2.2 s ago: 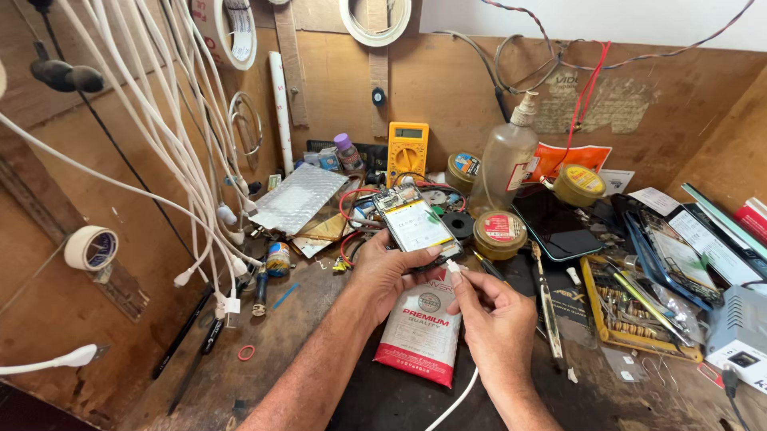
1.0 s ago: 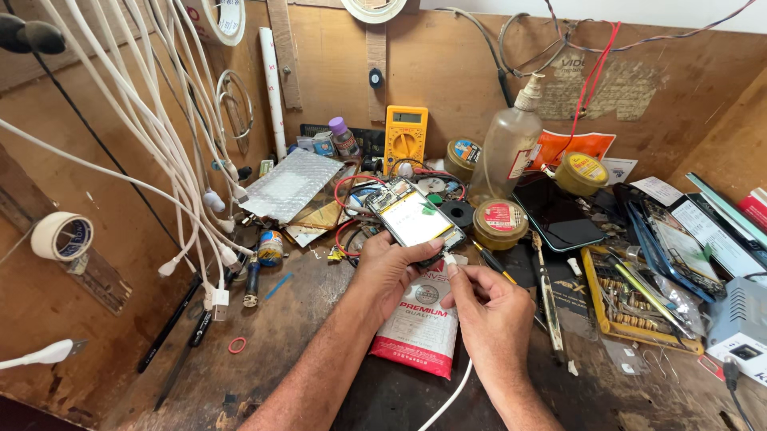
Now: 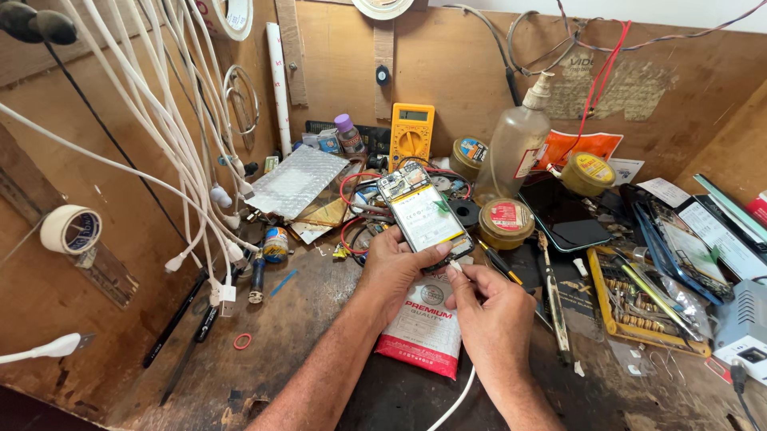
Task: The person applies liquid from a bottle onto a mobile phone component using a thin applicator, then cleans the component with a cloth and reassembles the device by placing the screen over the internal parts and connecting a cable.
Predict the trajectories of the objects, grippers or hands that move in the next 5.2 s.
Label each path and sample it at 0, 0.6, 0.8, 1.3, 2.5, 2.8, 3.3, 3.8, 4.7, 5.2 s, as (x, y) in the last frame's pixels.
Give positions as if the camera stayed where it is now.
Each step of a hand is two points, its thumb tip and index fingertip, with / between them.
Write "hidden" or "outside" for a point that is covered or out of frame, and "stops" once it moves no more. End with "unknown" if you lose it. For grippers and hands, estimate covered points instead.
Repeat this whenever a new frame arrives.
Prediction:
smartphone with open back: (424, 215) (421, 213) (416, 212) (418, 216) (428, 217) (427, 218) (411, 233) (419, 236) stops
white charging cable: (470, 381) (461, 380) (462, 377) (466, 371) (441, 338) stops
red and white Premium packet: (423, 324) (423, 324) (423, 324) (423, 324) (423, 324) (436, 324) stops
left hand: (445, 248)/(439, 230) (443, 249)/(440, 235) (439, 246)/(435, 232) (441, 249)/(436, 233) (449, 247)/(444, 231) (384, 205)/(437, 201) (376, 211)/(428, 205) (381, 212)/(434, 211) (386, 213)/(425, 205) (389, 213)/(429, 206)
right hand: (451, 272)/(451, 272) (447, 270)/(448, 268) (446, 270)/(455, 263) (447, 273)/(451, 272) (467, 240)/(459, 245) (466, 245)/(459, 244) (449, 228)/(457, 199) (495, 220)/(491, 209) (443, 236)/(447, 208) (433, 241)/(438, 213)

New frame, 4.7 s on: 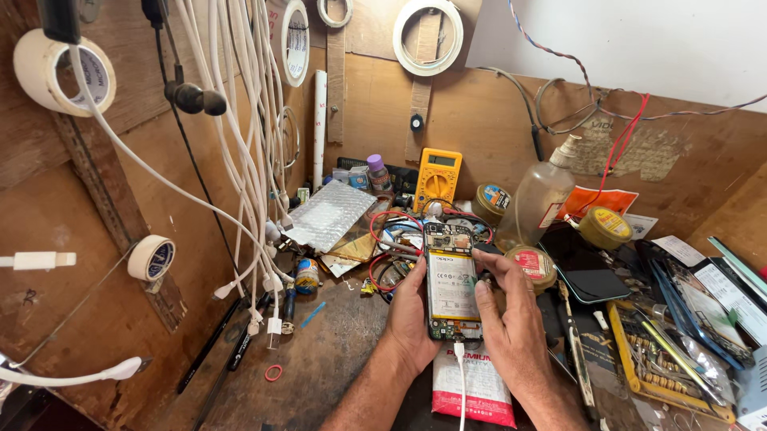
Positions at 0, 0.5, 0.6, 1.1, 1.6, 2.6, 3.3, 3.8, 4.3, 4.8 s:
smartphone with open back: (452, 284) (452, 286) (452, 290) (452, 280) (466, 280) (476, 276) (481, 277) (480, 279) stops
left hand: (421, 255)/(460, 251) (424, 255)/(462, 252) (425, 259)/(463, 256) (437, 253)/(459, 264) (453, 264)/(456, 248) (453, 274)/(448, 243) stops
right hand: (479, 284)/(483, 256) (469, 287)/(475, 261) (470, 289)/(476, 262) (472, 310)/(480, 279) (485, 299)/(484, 285) (506, 294)/(493, 286) (511, 293)/(498, 287) (512, 292)/(495, 288) (507, 293)/(491, 291) (507, 291)/(488, 290)

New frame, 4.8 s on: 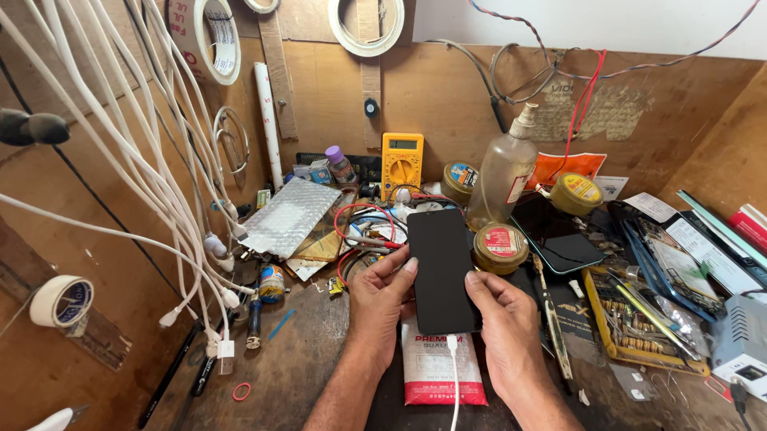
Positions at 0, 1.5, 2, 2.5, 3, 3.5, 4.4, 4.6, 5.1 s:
smartphone with open back: (442, 271) (440, 278) (439, 276) (426, 274) (426, 275) (431, 275) stops
red and white Premium packet: (440, 352) (440, 352) (440, 352) (440, 352) (440, 352) (459, 353) stops
left hand: (415, 263)/(417, 244) (424, 271)/(417, 251) (421, 272)/(420, 247) (410, 270)/(419, 247) (414, 268)/(426, 250) (445, 282)/(447, 260) (463, 296)/(445, 253) stops
right hand: (472, 276)/(455, 277) (471, 282)/(458, 280) (470, 277)/(454, 279) (471, 273)/(449, 272) (456, 275)/(446, 269) (455, 270)/(446, 265) (464, 272)/(457, 272) stops

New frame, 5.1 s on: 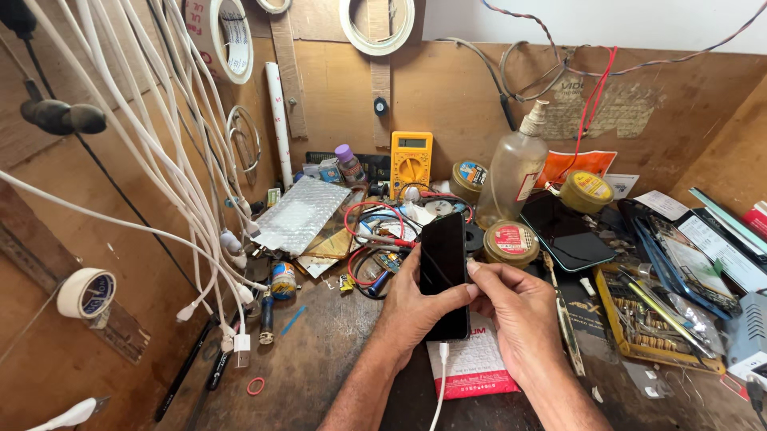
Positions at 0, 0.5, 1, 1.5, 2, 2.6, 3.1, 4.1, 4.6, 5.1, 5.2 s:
left hand: (474, 292)/(452, 249) (474, 292)/(452, 250) (473, 288)/(454, 251) (476, 292)/(457, 251) (479, 293)/(456, 254) (424, 271)/(419, 244) (419, 259)/(427, 239) (421, 254)/(425, 237) (427, 262)/(422, 247) (428, 269)/(431, 245) (431, 273)/(432, 248)
right hand: (478, 270)/(471, 270) (478, 271)/(471, 272) (477, 269)/(469, 270) (481, 268)/(473, 274) (483, 271)/(477, 278) (470, 279)/(458, 285) (472, 280)/(467, 269) stops

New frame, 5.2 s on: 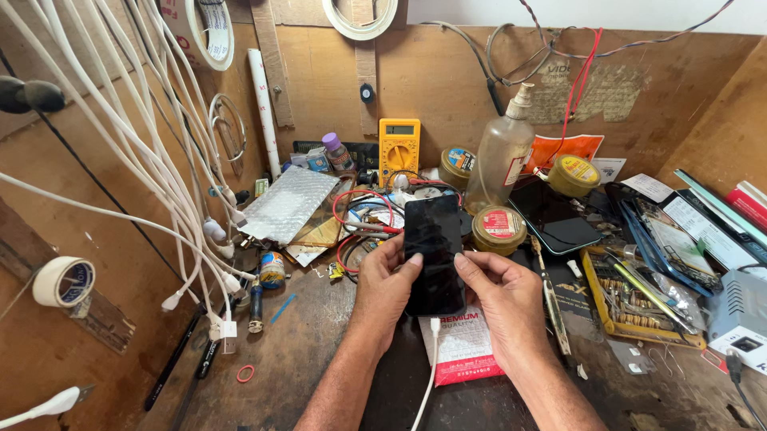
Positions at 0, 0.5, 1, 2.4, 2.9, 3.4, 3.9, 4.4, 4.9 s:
left hand: (421, 257)/(422, 233) (410, 255)/(413, 239) (407, 254)/(410, 243) (406, 255)/(408, 248) (409, 253)/(413, 243) stops

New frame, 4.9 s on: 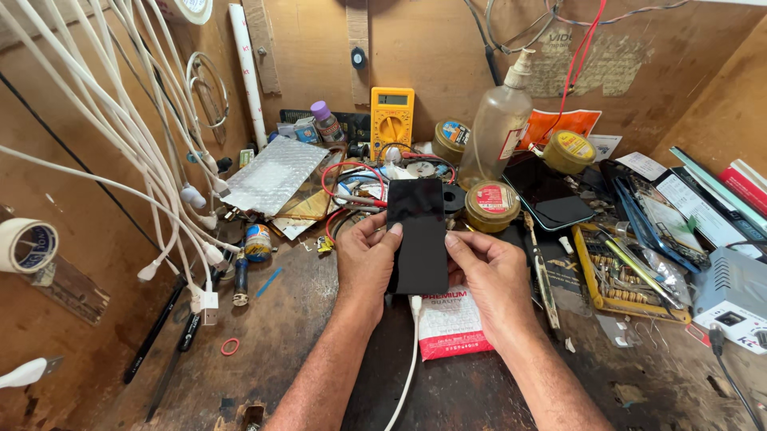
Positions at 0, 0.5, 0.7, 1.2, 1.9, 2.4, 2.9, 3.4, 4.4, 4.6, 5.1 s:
smartphone with open back: (418, 236) (419, 238) (421, 238) (417, 233) (410, 248) (411, 253) (408, 259) stops
left hand: (399, 226)/(400, 212) (406, 228)/(402, 213) (409, 230)/(401, 213) (398, 221)/(402, 210) (389, 230)/(381, 223) (387, 224)/(380, 224) (383, 223)/(384, 218) (381, 225)/(380, 224) (389, 216)/(381, 232) (387, 218)/(381, 225) (388, 222)/(381, 208)
right hand: (450, 241)/(441, 238) (446, 243)/(441, 239) (448, 242)/(441, 238) (458, 230)/(445, 231) (457, 238)/(450, 241) (452, 240)/(447, 242) (449, 243)/(445, 245) (449, 247)/(443, 248) (447, 247)/(442, 247) (449, 247)/(446, 243) (468, 260)/(465, 240)

